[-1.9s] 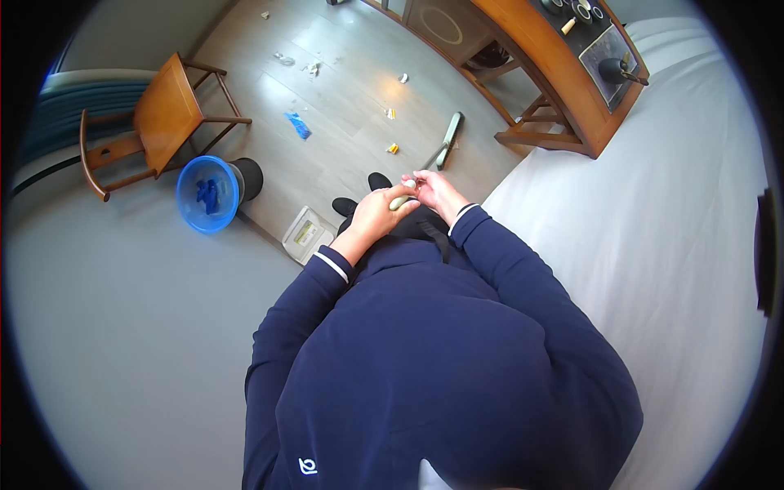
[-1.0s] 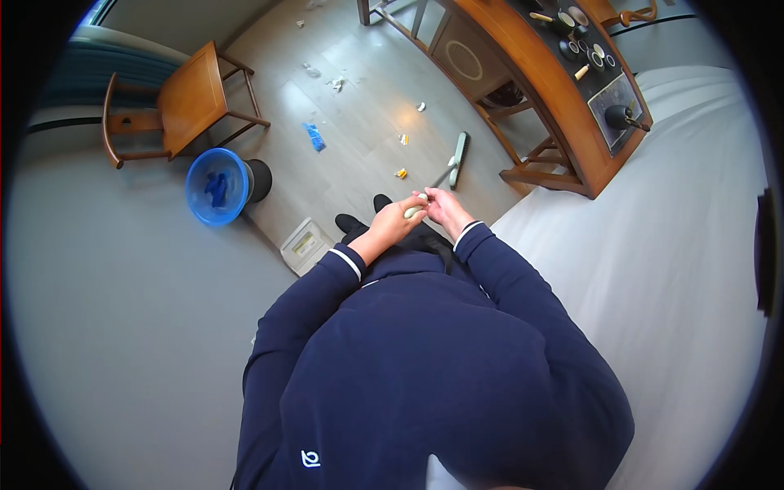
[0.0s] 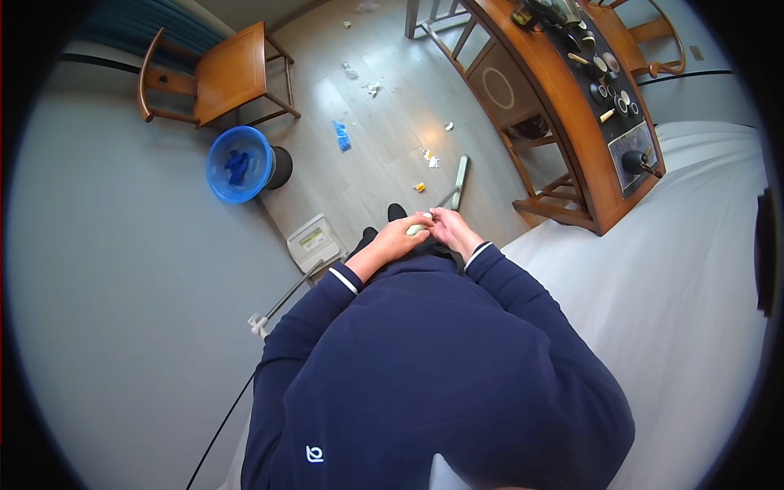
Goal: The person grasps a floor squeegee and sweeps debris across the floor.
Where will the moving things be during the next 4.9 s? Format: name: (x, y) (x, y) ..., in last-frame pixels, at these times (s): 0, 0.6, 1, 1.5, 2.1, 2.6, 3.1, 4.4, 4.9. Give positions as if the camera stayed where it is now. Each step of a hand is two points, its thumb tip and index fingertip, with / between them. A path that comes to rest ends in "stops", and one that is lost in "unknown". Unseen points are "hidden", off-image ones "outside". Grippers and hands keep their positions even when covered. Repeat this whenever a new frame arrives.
pale green floor squeegee: (457, 187) (425, 211) (407, 223) (372, 242) (374, 240) (384, 235) (394, 241) (322, 231) (397, 204)
small yellow wrapper: (419, 187) (419, 187) (419, 187) (419, 187) (419, 187) (419, 187) (419, 187) (312, 211) (363, 170)
left hand: (427, 235)/(429, 226) (395, 261)/(396, 244) (374, 277)/(376, 259) (346, 281)/(345, 264) (342, 277)/(341, 261) (352, 278)/(351, 267) (360, 284)/(361, 273) (345, 287)/(343, 275) (388, 267)/(387, 258)
right hand: (432, 209)/(425, 212) (404, 234)/(398, 235) (387, 242)/(380, 246) (394, 289)/(406, 278) (418, 280)/(432, 277) (372, 246)/(371, 256) (371, 254)/(367, 260) (335, 252)/(337, 261) (387, 226)/(387, 231)

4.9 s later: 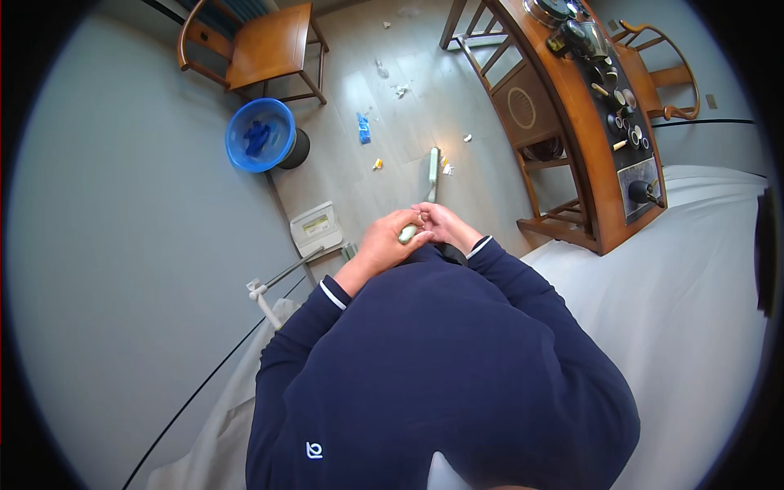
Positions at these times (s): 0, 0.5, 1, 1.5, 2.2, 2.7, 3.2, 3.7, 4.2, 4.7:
pale green floor squeegee: (434, 180) (524, 183) (538, 192) (533, 187) (512, 184) (500, 180) (489, 158) (481, 138) (476, 128) (457, 111)
white paper scrap: (447, 170) (447, 170) (447, 170) (447, 170) (447, 170) (447, 170) (449, 165) (448, 160) (446, 157) (428, 141)
yellow and white wrapper: (445, 162) (445, 162) (445, 162) (445, 162) (445, 162) (445, 162) (448, 157) (449, 153) (447, 151) (431, 134)
left hand: (423, 234)/(422, 225) (492, 212)/(491, 200) (513, 213)/(512, 203) (508, 214)/(508, 204) (487, 220)/(486, 206) (483, 221)/(482, 206) (475, 204)/(477, 188) (453, 180)/(460, 173) (450, 170)/(456, 160) (443, 162)/(443, 152)
right hand: (415, 205)/(414, 210) (481, 196)/(476, 199) (499, 200)/(496, 203) (492, 199)/(486, 204) (475, 200)/(469, 205) (464, 199)/(459, 205) (459, 182)/(454, 189) (455, 163)/(449, 169) (457, 152)/(449, 158) (448, 135)/(441, 145)

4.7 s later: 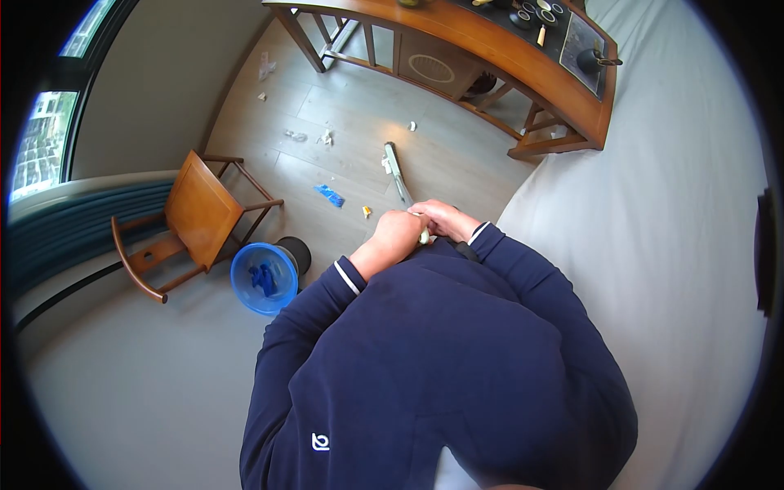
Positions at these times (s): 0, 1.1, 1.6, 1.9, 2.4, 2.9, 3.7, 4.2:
pale green floor squeegee: (399, 179) (449, 135) (479, 118) (490, 121) (500, 118) (480, 110) (428, 111) (393, 134)
white paper scrap: (388, 169) (370, 178) stops
yellow and white wrapper: (385, 162) (364, 174) stops
small white crumpled scrap: (413, 125) (413, 125) (413, 125) (413, 125) (413, 125) (453, 103) (397, 110) (371, 141)
left hand: (428, 237)/(421, 227) (464, 207)/(457, 189) (494, 174)/(496, 163) (504, 170)/(505, 158) (495, 158)/(495, 147) (489, 165)/(488, 148) (471, 177)/(460, 161) (455, 189)/(441, 178)
right hand: (412, 208)/(414, 221) (447, 175)/(444, 182) (480, 151)/(475, 161) (491, 151)/(486, 157) (481, 146)/(478, 150) (469, 146)/(466, 152) (435, 157)/(436, 164) (418, 172)/(421, 179)

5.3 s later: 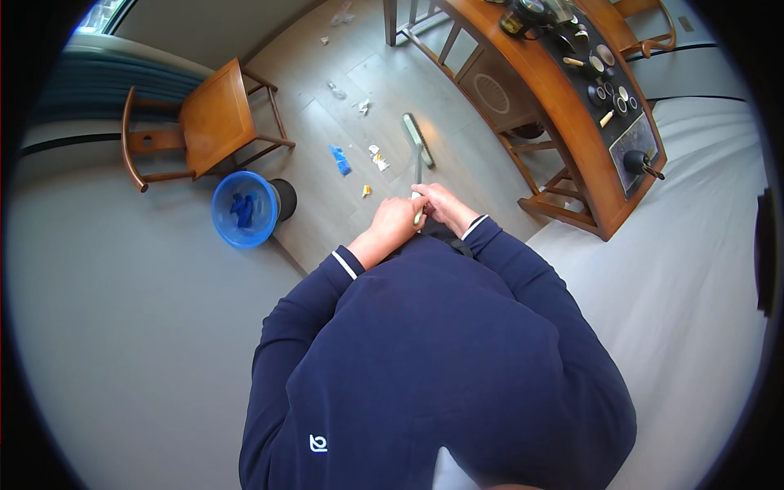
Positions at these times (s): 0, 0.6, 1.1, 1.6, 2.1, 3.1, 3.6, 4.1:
pale green floor squeegee: (419, 147) (378, 160) (344, 179) (367, 150) (448, 97) (466, 67) (469, 59) (466, 57)
white paper scrap: (382, 165) (382, 165) (340, 187) (363, 179) (363, 179) (363, 179) (363, 179) hidden
yellow and white wrapper: (377, 158) (377, 158) (335, 181) (355, 175) stops
small white crumpled scrap: (374, 148) (374, 148) (342, 170) (350, 166) stops
blue plastic wrapper: (341, 160) (341, 160) (319, 173) (340, 159) stops
left hand: (422, 215)/(423, 207) (395, 231)/(393, 227) (387, 237)/(380, 230) (398, 218)/(392, 211) (433, 151)/(437, 140) (461, 109)/(457, 98) (463, 98)/(458, 89) (464, 94)/(458, 84)
right hand: (415, 186)/(411, 196) (385, 202)/(384, 211) (371, 210)/(373, 219) (389, 189)/(386, 199) (429, 131)/(426, 135) (442, 101)/(439, 105) (441, 95)/(439, 97) (440, 92)/(437, 95)

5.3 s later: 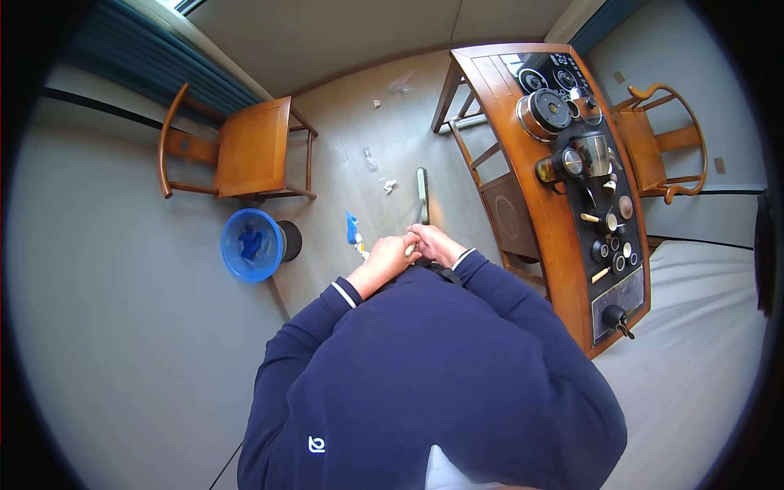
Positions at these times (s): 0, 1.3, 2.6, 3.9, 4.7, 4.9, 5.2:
pale green floor squeegee: (423, 201) (367, 202) (446, 185) (392, 185) (353, 194) (341, 200) (340, 196)
crumpled white tissue: (390, 186) (363, 193) (357, 194) (357, 194) (357, 194) (352, 197) (350, 199)
left hand: (418, 256)/(418, 244) (406, 248)/(403, 240) (428, 230)/(431, 221) (395, 238)/(395, 227) (373, 241)/(371, 232) (372, 239)/(369, 232) (381, 232)/(380, 226)
right hand: (410, 226)/(407, 233) (391, 225)/(387, 231) (426, 209)/(423, 212) (388, 214)/(385, 219) (363, 219)/(361, 222) (360, 219)/(359, 221) (370, 209)/(369, 217)

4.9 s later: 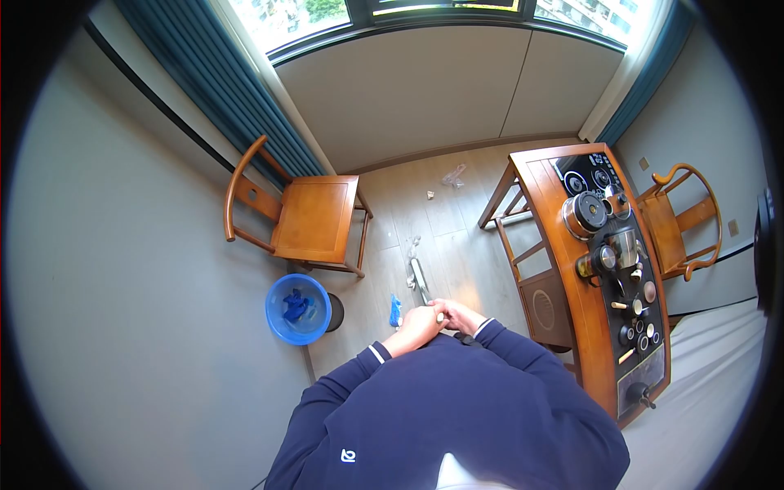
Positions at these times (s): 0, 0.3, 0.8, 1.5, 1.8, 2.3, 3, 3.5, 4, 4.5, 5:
pale green floor squeegee: (421, 284) (422, 281) (487, 248) (504, 237) (500, 231) (487, 226) (473, 225) (452, 227) (430, 228) (452, 218) (473, 203)
clear plastic wrapper: (414, 247) (413, 246) (424, 235) (424, 235) (424, 235) (424, 235) (424, 235) (425, 230) (408, 225) (409, 216) (409, 216)
left hand: (447, 322)/(444, 315) (457, 316)/(455, 311) (490, 293)/(486, 283) (499, 271)/(498, 263) (494, 267)/(494, 259) (489, 263)/(486, 255) (477, 270)/(474, 261) (463, 268)/(460, 259) (463, 258)/(458, 251) (469, 251)/(468, 243) (466, 237)/(467, 230)
right hand: (434, 303)/(433, 305) (445, 296)/(444, 302) (476, 270)/(473, 276) (483, 258)/(480, 262) (478, 255)/(474, 259) (470, 253)/(467, 259) (458, 261)/(457, 265) (444, 260)/(442, 266) (444, 251)/(439, 257) (456, 239)/(452, 244) (460, 228)/(457, 233)

